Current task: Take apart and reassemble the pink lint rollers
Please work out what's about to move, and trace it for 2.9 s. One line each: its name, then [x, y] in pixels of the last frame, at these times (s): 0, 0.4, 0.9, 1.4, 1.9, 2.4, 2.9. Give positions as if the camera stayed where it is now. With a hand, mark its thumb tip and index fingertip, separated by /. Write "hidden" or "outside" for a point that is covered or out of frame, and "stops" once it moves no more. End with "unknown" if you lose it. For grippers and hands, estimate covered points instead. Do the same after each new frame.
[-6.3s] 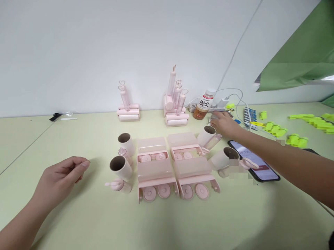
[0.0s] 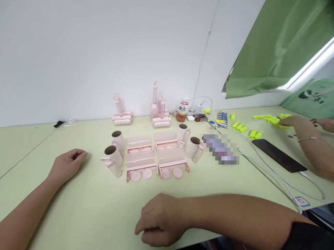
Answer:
right hand: [142, 242]/[138, 237] [170, 237]/[179, 236] [219, 137]/[212, 134] [219, 138]/[212, 134] [219, 138]/[211, 134] [218, 139]/[210, 136] [222, 140]/[214, 137]

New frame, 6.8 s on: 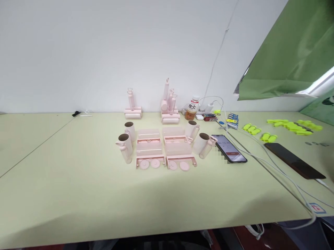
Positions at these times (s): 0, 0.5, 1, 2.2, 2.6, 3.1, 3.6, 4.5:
white lint paper roll: [201, 143] [201, 143] [201, 143] [201, 143] [201, 145] [213, 106] [150, 151] [159, 159]

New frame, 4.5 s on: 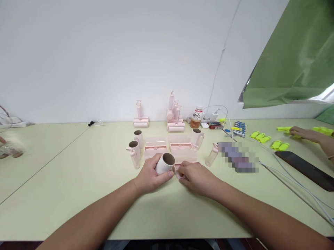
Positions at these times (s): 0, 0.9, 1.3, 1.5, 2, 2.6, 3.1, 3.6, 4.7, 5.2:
white lint paper roll: [165, 164] [166, 165] [168, 167] [171, 168] [171, 169] [170, 168] [166, 162] [160, 166] [167, 159] [167, 159]
round pink end cap: [178, 173] [177, 173] [182, 160] [185, 161] [180, 163] [177, 163] [170, 157] [156, 153] [151, 158] hidden
round pink end cap: [190, 174] [190, 174] [190, 174] [190, 174] [190, 174] [190, 174] [190, 174] hidden [184, 154] [185, 155]
left hand: [172, 173]/[170, 165] [173, 174]/[172, 166] [174, 178]/[173, 166] [175, 179]/[174, 167] [176, 179]/[175, 167] [176, 177]/[173, 166] [173, 169]/[169, 156] [164, 162]/[156, 151] [163, 156]/[158, 153] [163, 155]/[159, 150]
right hand: [182, 178]/[183, 180] [179, 176]/[182, 180] [183, 163]/[182, 160] [186, 165]/[185, 154] [183, 169]/[185, 168] [181, 170]/[179, 167] [188, 165]/[185, 156] [191, 178]/[193, 182] [186, 156]/[188, 162] [186, 159]/[191, 160]

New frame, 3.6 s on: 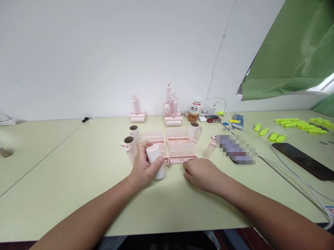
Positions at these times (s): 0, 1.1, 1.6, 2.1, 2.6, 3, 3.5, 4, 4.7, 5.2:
white lint paper roll: [156, 162] [163, 154] [163, 154] [162, 154] [162, 154] [165, 153] [168, 153] [174, 161] [161, 154] [164, 156]
round pink end cap: [152, 149] [147, 154] hidden hidden hidden hidden hidden [172, 178] [162, 169] [166, 171]
round pink end cap: hidden [181, 149] [182, 150] [179, 152] [178, 153] [180, 150] [180, 144] [175, 143] hidden hidden
pink roller holder frame: [179, 160] [179, 160] [179, 160] [179, 160] [179, 160] [179, 160] [179, 160] [181, 160] [183, 160] [184, 171]
left hand: [161, 157]/[152, 147] [159, 151]/[154, 148] [159, 150]/[155, 146] [159, 149]/[155, 146] [158, 149]/[155, 145] [163, 154]/[161, 149] [169, 163]/[167, 152] [178, 187]/[169, 144] [168, 173]/[157, 140] [167, 185]/[159, 141]
right hand: [188, 172]/[190, 175] [184, 151]/[186, 156] [184, 153]/[188, 155] [179, 157]/[183, 158] [179, 158]/[181, 159] [181, 155]/[182, 153] [186, 152]/[191, 135] [179, 161]/[175, 145] [202, 169]/[197, 167] [199, 162]/[195, 164]

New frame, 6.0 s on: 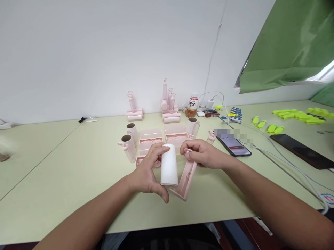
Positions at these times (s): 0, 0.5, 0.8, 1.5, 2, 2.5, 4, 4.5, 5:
white lint paper roll: [169, 165] [174, 172] [174, 171] [175, 172] [176, 179] [171, 162] [170, 169] [168, 164] [167, 159]
round pink end cap: [169, 185] [175, 193] [175, 193] [174, 194] hidden hidden hidden hidden hidden
round pink end cap: hidden hidden hidden hidden hidden [178, 158] [178, 176] [175, 165] [175, 156]
pink roller holder frame: [187, 176] [188, 179] [188, 179] [187, 176] [187, 173] [180, 161] [182, 163] [180, 159] [179, 155]
left hand: [168, 209]/[170, 149] [173, 220]/[177, 153] [173, 219]/[176, 152] [178, 209]/[180, 151] [170, 193]/[190, 166] [180, 184]/[174, 146] [182, 186]/[175, 161] [181, 178]/[169, 157] [176, 167]/[165, 155]
right hand: [184, 157]/[185, 158] [177, 150]/[183, 157] [177, 147]/[181, 153] [180, 147]/[180, 150] [180, 158]/[184, 163] [178, 162]/[181, 167] [176, 182]/[189, 174] [174, 170]/[179, 161] [174, 167]/[175, 152]

